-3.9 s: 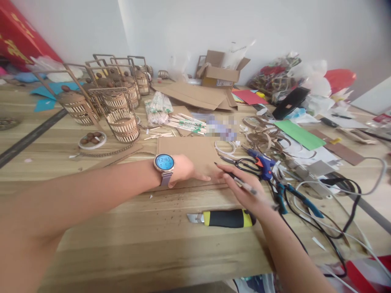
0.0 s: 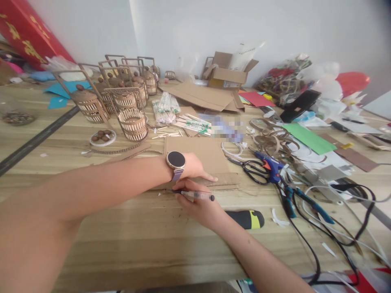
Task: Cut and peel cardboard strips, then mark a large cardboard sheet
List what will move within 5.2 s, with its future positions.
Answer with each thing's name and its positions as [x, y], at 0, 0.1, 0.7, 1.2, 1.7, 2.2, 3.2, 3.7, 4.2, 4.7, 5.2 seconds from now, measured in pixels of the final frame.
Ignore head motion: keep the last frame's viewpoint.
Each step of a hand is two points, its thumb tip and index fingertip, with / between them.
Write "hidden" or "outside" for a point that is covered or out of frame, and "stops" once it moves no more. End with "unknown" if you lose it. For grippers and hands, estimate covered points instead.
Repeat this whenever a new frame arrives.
yellow and black utility knife: [238, 219] [238, 219] [238, 219] [238, 219] [238, 219] [237, 181] [243, 190] [219, 179] [202, 185] [201, 184] [196, 184]
marker pen: [194, 195] [193, 194] [237, 186] [240, 167] [212, 148] stops
straight cardboard strip: [206, 180] [207, 180] [200, 181] [202, 182] [200, 168] [193, 161] [192, 161] [195, 158] stops
left hand: [215, 184]/[206, 176] [216, 183]/[204, 175] [179, 180]/[211, 182] [176, 182]/[208, 181] [179, 173]/[192, 169] [179, 179]/[187, 174] [182, 168]/[182, 169] [186, 168]/[191, 162] [191, 177]/[194, 161] stops
right hand: [179, 196]/[174, 193] [178, 195]/[172, 193] [221, 186]/[219, 188] [244, 165]/[239, 160] [232, 219]/[221, 203] [239, 185]/[235, 187] [235, 180]/[234, 191] [207, 176]/[210, 182] [200, 189]/[196, 184] [201, 188]/[192, 183] unknown

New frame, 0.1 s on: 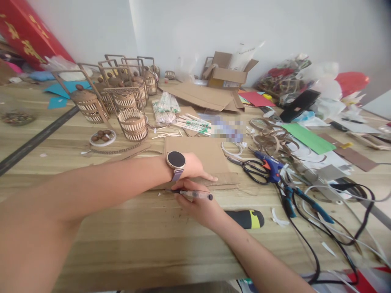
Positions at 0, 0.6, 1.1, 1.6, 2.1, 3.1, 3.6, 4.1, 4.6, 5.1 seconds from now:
yellow and black utility knife: [238, 218] [238, 218] [238, 218] [238, 218] [237, 181] [242, 190] [219, 178] [202, 184] [201, 184] [196, 184]
marker pen: [193, 194] [236, 185] [240, 167] [212, 147] stops
straight cardboard strip: [206, 180] [200, 181] [202, 182] [200, 168] [192, 161] [192, 161] [195, 158] stops
left hand: [216, 183]/[203, 175] [179, 180]/[211, 181] [176, 182]/[208, 181] [179, 173]/[192, 169] [179, 179]/[187, 174] [182, 168]/[182, 169] [186, 168]/[191, 162] [191, 177]/[193, 161] stops
right hand: [178, 195]/[172, 193] [221, 186]/[219, 187] [244, 165]/[239, 160] [232, 219]/[221, 202] [238, 185]/[235, 187] [235, 179]/[234, 191] [206, 176]/[210, 182] [200, 189]/[196, 184] [200, 188]/[192, 183] unknown

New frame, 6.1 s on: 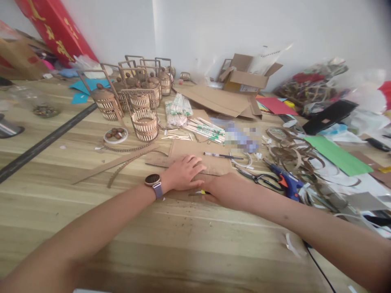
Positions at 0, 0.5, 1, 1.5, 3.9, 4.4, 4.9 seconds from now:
yellow and black utility knife: [203, 193] [200, 193] [198, 194] [199, 195] [241, 203] [250, 206] [257, 207]
right hand: [205, 195]/[206, 194] [208, 196]/[212, 197] [216, 196]/[212, 199] [218, 195]/[211, 198] [251, 202]/[245, 202] [263, 203]/[254, 201] [258, 205]/[258, 205]

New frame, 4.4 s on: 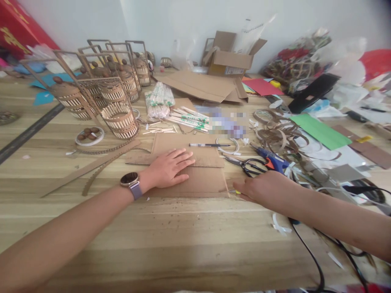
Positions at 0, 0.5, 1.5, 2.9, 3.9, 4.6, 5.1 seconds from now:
yellow and black utility knife: [238, 193] [245, 192] [181, 188] [168, 191] [212, 186] [166, 189] [157, 191]
right hand: [250, 188]/[242, 187] [246, 191]/[246, 191] [181, 192]/[186, 188] [189, 185]/[185, 189] [209, 189]/[204, 187] [166, 192]/[172, 187] [172, 183]/[171, 186]

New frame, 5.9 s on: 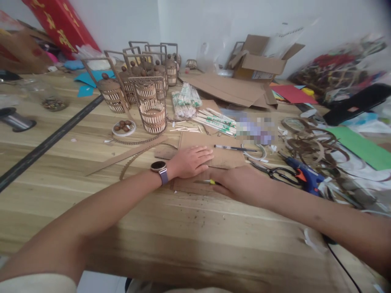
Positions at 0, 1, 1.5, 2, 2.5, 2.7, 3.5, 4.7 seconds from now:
yellow and black utility knife: [214, 182] [184, 185] [217, 192] [252, 198] [286, 205] [303, 221] [262, 234] [262, 234]
rectangular cardboard sheet: [212, 164] [212, 164] [212, 164] [212, 164] [212, 164] [212, 164] [211, 165] [229, 168]
left hand: [208, 168]/[213, 157] [204, 167]/[213, 158] [207, 168]/[213, 158] [207, 169]/[213, 157] [206, 168]/[213, 158] [206, 163]/[213, 156] [188, 187]/[187, 172] [189, 174]/[196, 173]
right hand: [215, 186]/[211, 181] [195, 179]/[193, 183] [230, 190]/[224, 192] unknown

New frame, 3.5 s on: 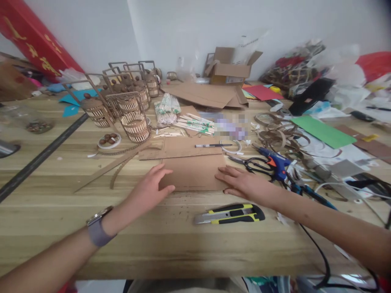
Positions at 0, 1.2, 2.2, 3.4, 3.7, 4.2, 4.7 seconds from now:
yellow and black utility knife: [231, 214] [231, 214] [231, 214] [249, 215] [249, 208] [276, 201] [270, 203]
rectangular cardboard sheet: [193, 164] [199, 161] [202, 169] [196, 170] stops
left hand: [172, 186]/[171, 173] [160, 170]/[169, 170] [169, 188]/[179, 179] [165, 197]/[178, 188] [165, 198]/[179, 189] stops
right hand: [225, 189]/[215, 178] [246, 175]/[228, 165] [252, 188]/[247, 170] [256, 218]/[247, 227] [254, 206]/[258, 222] [280, 216]/[278, 203] [275, 212]/[264, 197]

